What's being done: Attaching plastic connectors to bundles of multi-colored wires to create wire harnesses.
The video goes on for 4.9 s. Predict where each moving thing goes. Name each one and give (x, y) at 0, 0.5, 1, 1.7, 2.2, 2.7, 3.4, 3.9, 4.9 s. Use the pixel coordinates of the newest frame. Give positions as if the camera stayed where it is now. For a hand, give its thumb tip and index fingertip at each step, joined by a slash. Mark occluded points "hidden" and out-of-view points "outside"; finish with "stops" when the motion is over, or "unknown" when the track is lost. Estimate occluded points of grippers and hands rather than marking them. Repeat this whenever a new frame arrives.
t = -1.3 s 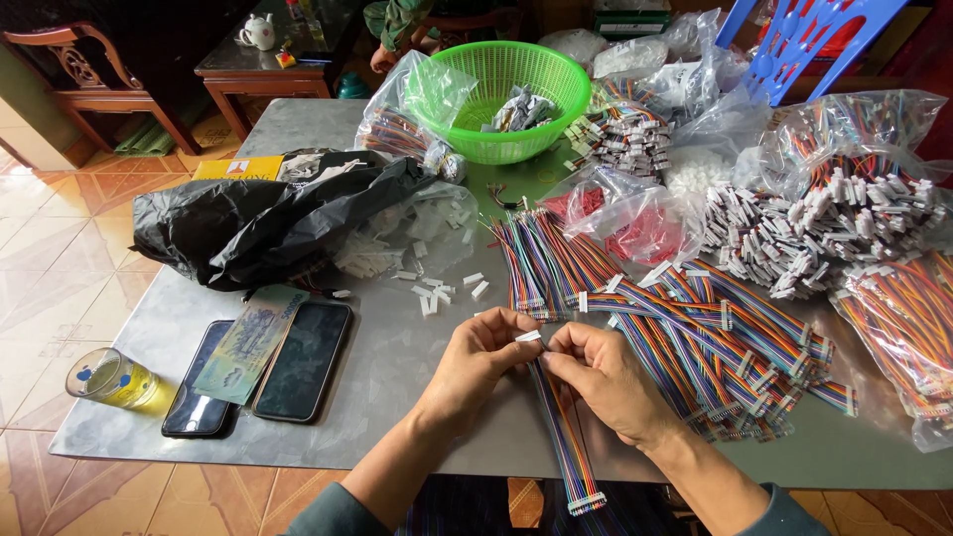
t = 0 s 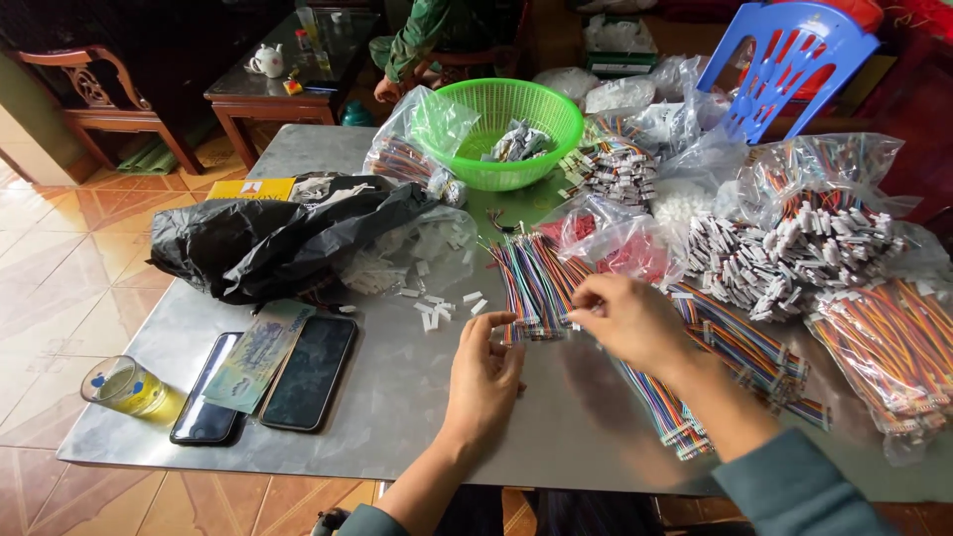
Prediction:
multi-colored wire bundle with orange strands: hidden (543, 285) (560, 305) (544, 318) (564, 325) (575, 363) (570, 416) (571, 434) (579, 420)
left hand: (517, 348)/(519, 326) (527, 359)/(531, 333) (553, 369)/(550, 372) (540, 360)/(532, 368) (555, 376)/(547, 393) (562, 410)/(549, 418) (551, 355)/(547, 360) (545, 362)/(534, 366) (538, 350)/(521, 368)
right hand: (572, 316)/(581, 311) (556, 285)/(555, 280) (550, 351)/(564, 318) (560, 355)/(579, 334) (543, 362)/(545, 371) (561, 344)/(566, 344) (548, 358)/(550, 365) (536, 381)/(531, 387) (540, 364)/(545, 382)

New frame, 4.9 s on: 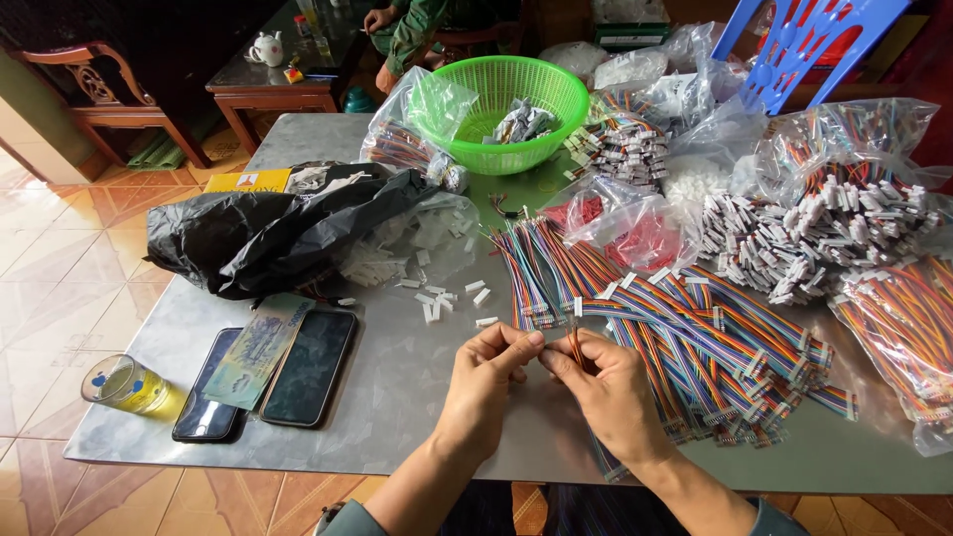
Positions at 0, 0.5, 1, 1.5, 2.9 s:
multi-colored wire bundle with orange strands: (585, 411) (602, 400) (606, 400) (601, 394) (614, 405)
small white plastic connector: (485, 322) (476, 322) (528, 328) (537, 331) (546, 342)
left hand: (541, 339)/(523, 358) (492, 329)/(487, 323) (529, 338)/(525, 322) (532, 327)/(539, 325) (542, 352)/(546, 334)
right hand: (543, 354)/(549, 372) (555, 343)/(557, 354) (559, 343)/(563, 354) (555, 349)/(556, 358) (564, 352)/(573, 374)

